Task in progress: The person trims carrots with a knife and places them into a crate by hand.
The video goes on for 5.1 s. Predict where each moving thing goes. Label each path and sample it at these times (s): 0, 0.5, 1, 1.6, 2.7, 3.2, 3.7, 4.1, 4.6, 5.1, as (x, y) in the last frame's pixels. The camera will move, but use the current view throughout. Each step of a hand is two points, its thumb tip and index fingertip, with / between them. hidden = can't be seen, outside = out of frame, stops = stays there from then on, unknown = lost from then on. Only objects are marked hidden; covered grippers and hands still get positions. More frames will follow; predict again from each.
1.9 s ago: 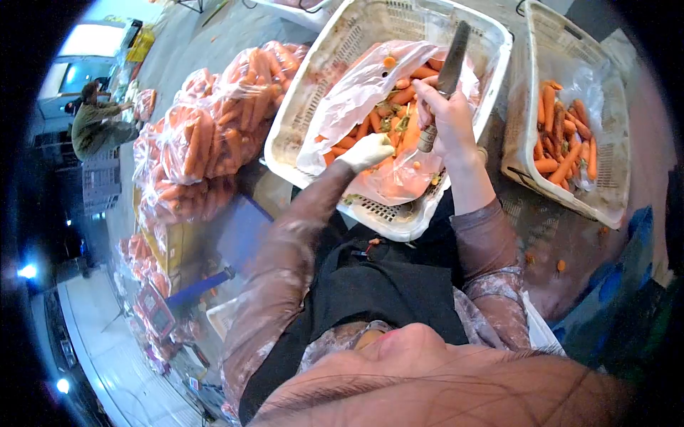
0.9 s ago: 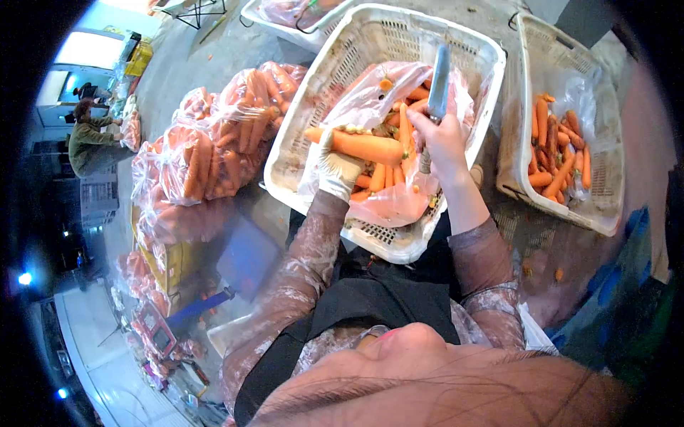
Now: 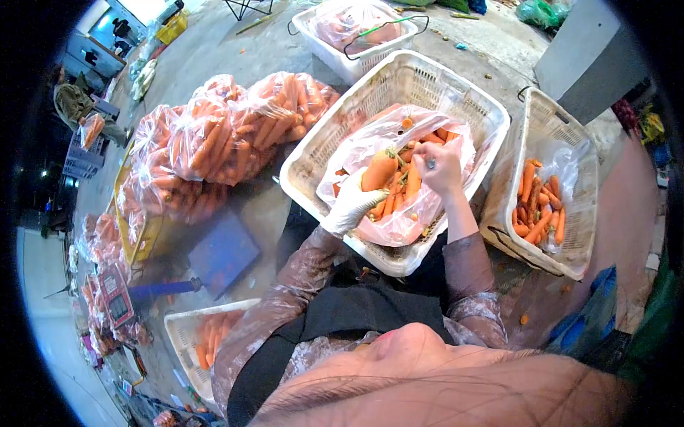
knife: (419, 153) (395, 166) (403, 162) (405, 161) (449, 154) (446, 146) (442, 146) (442, 153) (422, 161) (398, 170)
pair of carrots: (377, 173) (378, 174) (384, 217) (353, 192) (357, 151) (364, 161) (372, 172) (391, 181) (376, 178) (375, 179)
left hand: (389, 190)/(385, 170) (386, 191)/(383, 175) (389, 249)/(399, 219) (370, 216)/(349, 178) (363, 156)/(357, 155) (370, 167)/(365, 158) (353, 172)/(357, 167) (387, 218)/(383, 176) (378, 215)/(373, 182) (373, 214)/(370, 180)
right hand: (411, 155)/(412, 150) (402, 166)/(401, 161) (418, 175)/(423, 162) (401, 164)/(407, 164) (442, 153)/(445, 156) (447, 156)/(451, 160) (446, 154)/(452, 158) (417, 156)/(421, 163) (419, 164)/(425, 165) (408, 169)/(413, 171)

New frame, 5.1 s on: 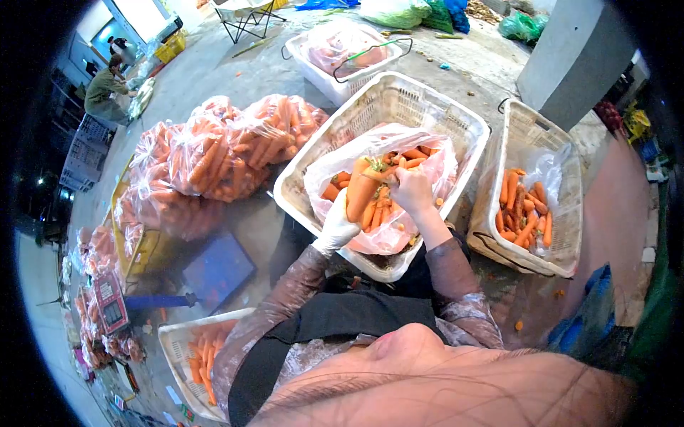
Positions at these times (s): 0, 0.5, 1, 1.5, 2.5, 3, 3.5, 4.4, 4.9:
knife: (383, 179) (384, 168) (388, 165) (413, 155) (362, 192) (377, 178) (402, 163) (403, 160) (431, 151)
pair of carrots: (361, 189) (345, 197) (364, 196) (364, 203) (337, 194) (303, 183) (328, 194) (227, 313) hidden
left hand: (361, 221)/(357, 189) (349, 229)/(344, 199) (361, 217)/(355, 190) (369, 227)/(364, 194) (336, 183)/(345, 176) (322, 184)/(317, 171) (316, 185)/(337, 174) (230, 329)/(229, 310) (396, 185)/(395, 186)
right hand: (392, 178)/(397, 180) (370, 179)/(378, 187) (370, 180)/(378, 182) (391, 158)/(396, 169) (374, 182)/(378, 185) (386, 175)/(387, 177) (402, 164)/(406, 164) (408, 172)/(416, 174) (434, 159)/(442, 167)

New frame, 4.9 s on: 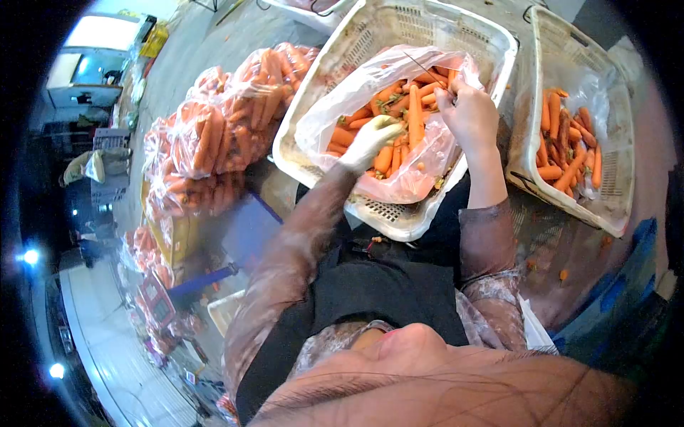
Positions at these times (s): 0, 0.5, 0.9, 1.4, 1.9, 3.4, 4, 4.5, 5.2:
knife: (434, 80) (427, 84) (418, 92) (414, 96) (428, 82) (377, 130) (347, 135) (370, 113) (385, 102)
pair of carrots: hidden hidden hidden hidden (364, 140) (297, 159) (316, 126) (258, 154) (234, 258)
left hand: (401, 127)/(402, 125) (368, 141)/(358, 133) (371, 153)/(363, 123) (384, 162)/(362, 144) (356, 142)/(367, 120) (277, 162)/(293, 132) (319, 119)/(309, 112) (245, 164)/(257, 119) (239, 269)/(220, 253)
right hand: (440, 90)/(454, 99) (438, 94)/(451, 101) (432, 103)/(443, 104) (427, 105)/(439, 108) (430, 97)/(442, 102) (385, 128)/(390, 129) (343, 137)/(348, 131) (364, 133)/(369, 138) (368, 118)/(388, 128)

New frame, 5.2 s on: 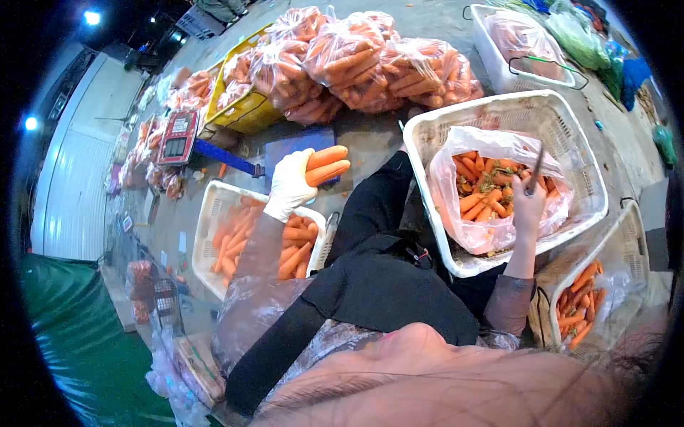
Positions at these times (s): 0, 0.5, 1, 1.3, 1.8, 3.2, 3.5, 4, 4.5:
knife: (533, 177) (502, 191) (507, 190) (536, 196) (543, 181) (518, 172) (532, 187) (519, 179) (529, 180)
pair of carrots: (321, 167) (461, 175) (374, 161) (288, 233) hidden hidden hidden hidden hidden
pair of carrots: hidden hidden hidden hidden hidden (501, 165) (501, 152) (495, 155) (464, 135)
left hand: (314, 178)/(313, 151) (452, 186)/(464, 164) (355, 155)/(396, 151) (287, 223)/(285, 217) (481, 206)/(472, 192) (498, 185)/(509, 184) (502, 172)/(501, 158) (479, 165)/(484, 141) (456, 124)/(475, 123)
right hand: (516, 175)/(519, 192) (498, 197)/(499, 199) (507, 192)/(513, 197) (532, 196)/(539, 204) (539, 198)/(542, 204) (520, 185)/(523, 189) (526, 181)/(528, 187) (516, 185)/(520, 187) (525, 181)/(528, 191)

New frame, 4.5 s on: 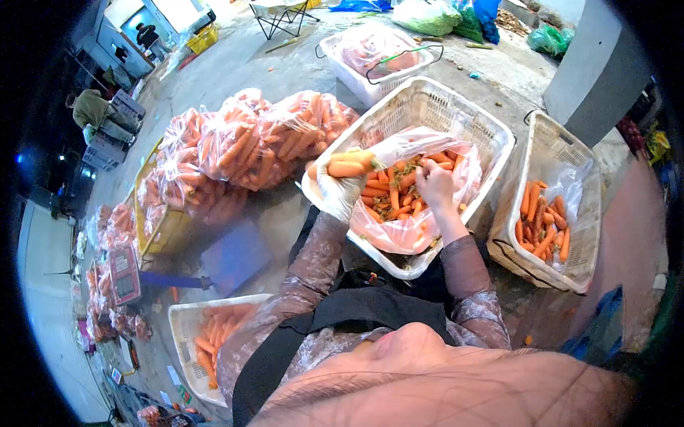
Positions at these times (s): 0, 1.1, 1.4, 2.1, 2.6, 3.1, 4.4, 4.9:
knife: (420, 165) (409, 169) (409, 189) (439, 148) (445, 157) (442, 159) (468, 148) (429, 167)
pair of carrots: (344, 165) (346, 170) (359, 180) (252, 310) hidden hidden hidden hidden
bunch of three carrots: hidden hidden hidden hidden hidden hidden (413, 176) (391, 169)
left hand: (332, 160)/(348, 150) (331, 161)/(347, 154) (343, 169)/(360, 164) (264, 295)/(253, 290) (361, 211)/(362, 198) (363, 213)/(367, 199) (404, 189)/(416, 179) (396, 197)/(397, 178)
right hand: (417, 168)/(425, 174) (406, 169)/(413, 171) (415, 181)/(418, 180) (441, 162)/(448, 165) (448, 168)/(457, 172) (447, 168)/(457, 173) (454, 159)/(463, 168) (405, 175)/(410, 178)

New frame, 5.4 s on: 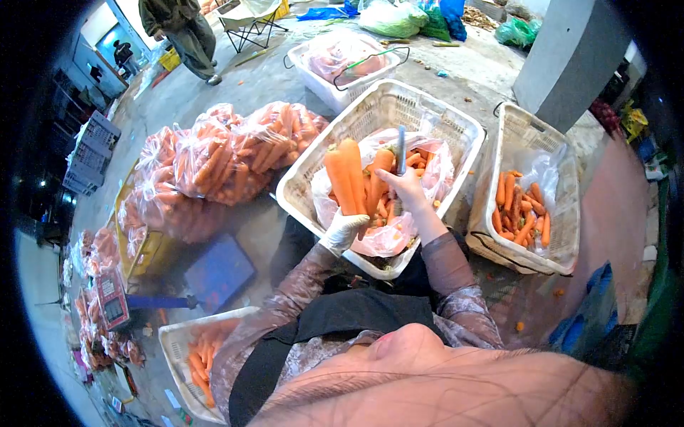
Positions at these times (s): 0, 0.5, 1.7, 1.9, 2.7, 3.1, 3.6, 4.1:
knife: (401, 163) (395, 171) (407, 158) (406, 168) (392, 176) (380, 182) (391, 189) (377, 191)
bunch of three carrots: (356, 184) (341, 188) (344, 202) (350, 203) (358, 195) (348, 189) (355, 194) (331, 204)
left hand: (367, 219)/(370, 205) (345, 221)/(342, 195) (339, 232)/(342, 213) (344, 233)/(348, 216) (359, 223)/(357, 206) (347, 218)/(343, 200) (352, 226)/(352, 206) (329, 227)/(328, 217)
right hand: (376, 173)/(379, 171) (392, 176)/(394, 174) (395, 170)/(402, 173) (390, 162)/(388, 171) (391, 179)/(398, 180) (385, 190)/(389, 190) (398, 187)/(403, 187) (393, 204)/(397, 201)

